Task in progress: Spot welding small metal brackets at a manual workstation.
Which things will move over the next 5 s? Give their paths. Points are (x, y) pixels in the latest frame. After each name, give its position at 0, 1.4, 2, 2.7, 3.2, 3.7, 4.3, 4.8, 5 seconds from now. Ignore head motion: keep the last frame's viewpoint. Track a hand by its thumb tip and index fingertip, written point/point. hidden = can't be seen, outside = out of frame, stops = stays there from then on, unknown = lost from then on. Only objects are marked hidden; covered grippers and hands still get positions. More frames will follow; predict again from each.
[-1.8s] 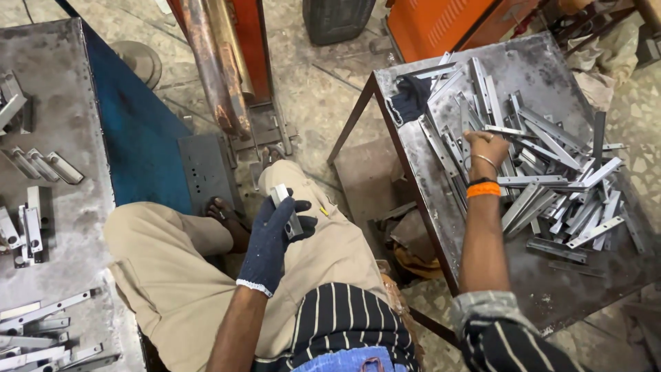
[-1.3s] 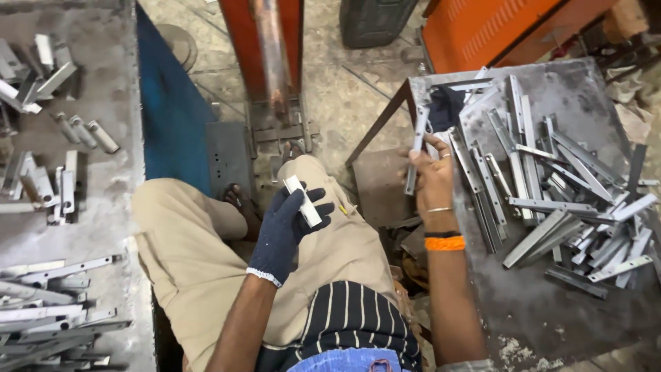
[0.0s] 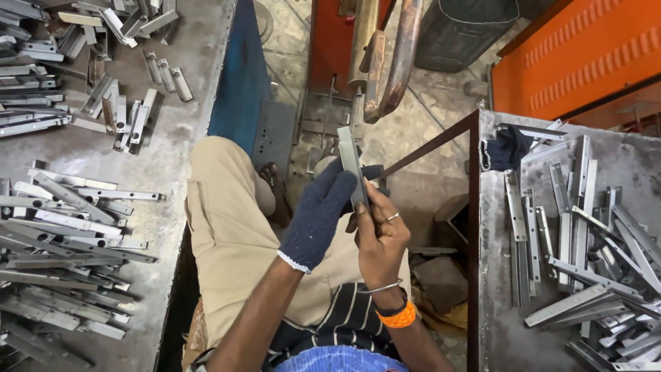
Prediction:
short metal channel bracket: (349, 155) (348, 155) (350, 154) (374, 152) (386, 133) (386, 118) (384, 83) (387, 107) (347, 109)
long perforated metal channel: (356, 186) (354, 188) (357, 187) (377, 182) (389, 165) (387, 158) (384, 125) (387, 147) (350, 152)
left hand: (348, 182)/(353, 171) (344, 174)/(362, 172) (345, 173)/(360, 186) (367, 180)/(378, 180) (382, 152)/(401, 160) (378, 142)/(379, 131) (401, 167)/(378, 115) (388, 195)/(372, 140) (313, 160)/(333, 138)
right hand: (359, 207)/(364, 182) (357, 211)/(363, 180) (359, 211)/(365, 181) (379, 207)/(384, 184) (388, 193)/(395, 165) (383, 195)/(398, 147) (380, 158)/(389, 122) (379, 182)/(393, 146) (350, 188)/(362, 150)

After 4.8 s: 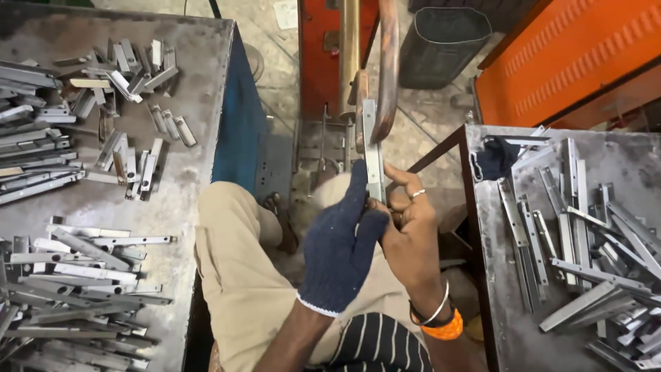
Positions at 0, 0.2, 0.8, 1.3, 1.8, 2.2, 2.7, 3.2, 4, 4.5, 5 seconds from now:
short metal channel bracket: (371, 131) (333, 136) (250, 187) (255, 195) (142, 217) hidden hidden hidden hidden hidden hidden
long perforated metal channel: (375, 167) (341, 176) (297, 201) (297, 201) (151, 231) hidden hidden hidden hidden hidden hidden
short metal channel bracket: hidden hidden hidden hidden hidden hidden (120, 161) (124, 154) (359, 209) (350, 211) (358, 220)
long perforated metal channel: (512, 215) (512, 215) (512, 215) (512, 215) (512, 215) (512, 215) (512, 215) (512, 215) (512, 215) (516, 193) (500, 193)
left hand: (380, 214)/(359, 163) (306, 188)/(323, 164) (287, 191)/(295, 183) (302, 193)/(301, 187) (167, 224)/(152, 224) (92, 242)/(71, 237) (154, 184)/(143, 180) (128, 166)/(130, 172) (365, 225)/(367, 207) (363, 214)/(364, 209) (357, 210)/(365, 205)
right hand: (372, 201)/(381, 165) (345, 209)/(352, 172) (337, 207)/(329, 207) (338, 202)/(332, 204) (278, 250)/(275, 237) (277, 239)/(276, 226) (297, 232)/(295, 219) (293, 228)/(291, 217) (381, 201)/(388, 211) (511, 206)/(528, 202) (501, 196)/(503, 196)

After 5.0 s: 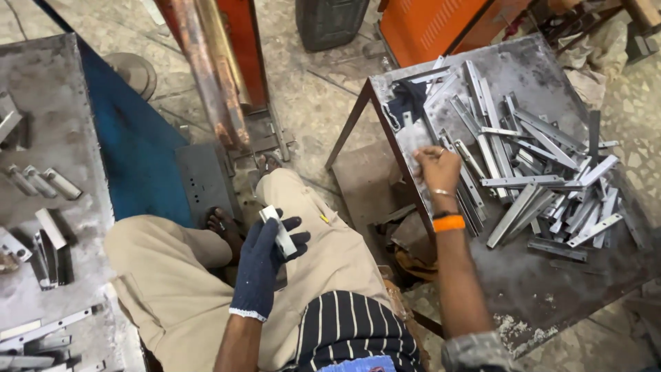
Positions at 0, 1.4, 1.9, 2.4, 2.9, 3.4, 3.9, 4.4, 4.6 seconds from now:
short metal channel bracket: (278, 230) (198, 221) (217, 211) (218, 212) (208, 213) (214, 213) (243, 173) (244, 180) (231, 168)
long perforated metal channel: (417, 150) (238, 234) (252, 223) (252, 224) (248, 229) (252, 228) (277, 194) (278, 203) (270, 202)
left hand: (271, 222)/(282, 211) (202, 241)/(221, 215) (227, 237)/(237, 220) (226, 233)/(238, 211) (216, 235)/(234, 215) (218, 235)/(236, 212) (241, 192)/(264, 176) (242, 200)/(267, 181) (229, 191)/(253, 177)
right hand: (417, 153)/(420, 153) (244, 262)/(231, 236) (253, 251)/(248, 230) (253, 253)/(247, 231) (254, 260)/(245, 231) (255, 255)/(254, 241) (269, 223)/(271, 211) (278, 234)/(278, 220) (269, 243)/(265, 206)

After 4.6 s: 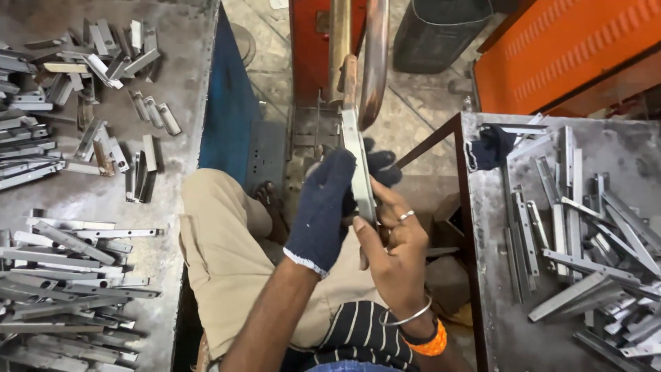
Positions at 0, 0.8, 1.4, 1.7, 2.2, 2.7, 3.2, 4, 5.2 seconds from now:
short metal channel bracket: (353, 139) (357, 95) (346, 122) (248, 160) hidden hidden hidden hidden hidden
long perforated metal channel: (362, 184) (359, 139) (353, 164) (270, 192) hidden hidden hidden hidden hidden
short metal channel bracket: hidden hidden hidden hidden (119, 183) (135, 174) (217, 176) (322, 211) (343, 212)
long perforated metal channel: (506, 192) (506, 192) (506, 192) (506, 192) (506, 192) (506, 192) (506, 192) (506, 192) (416, 208)
left hand: (348, 159)/(367, 154) (367, 180)/(347, 131) (341, 196)/(335, 159) (254, 177)/(270, 177) (92, 231)/(73, 228) (140, 188)/(130, 198) (201, 195)/(211, 194) (321, 195)/(332, 202) (339, 203)/(347, 201)
right hand: (361, 219)/(369, 184) (355, 172)/(366, 138) (352, 199)/(361, 168) (280, 222)/(279, 198) (246, 252)/(242, 234) (277, 237)/(276, 222) (276, 216)/(274, 194) (424, 209)/(426, 204) (411, 208)/(418, 197)

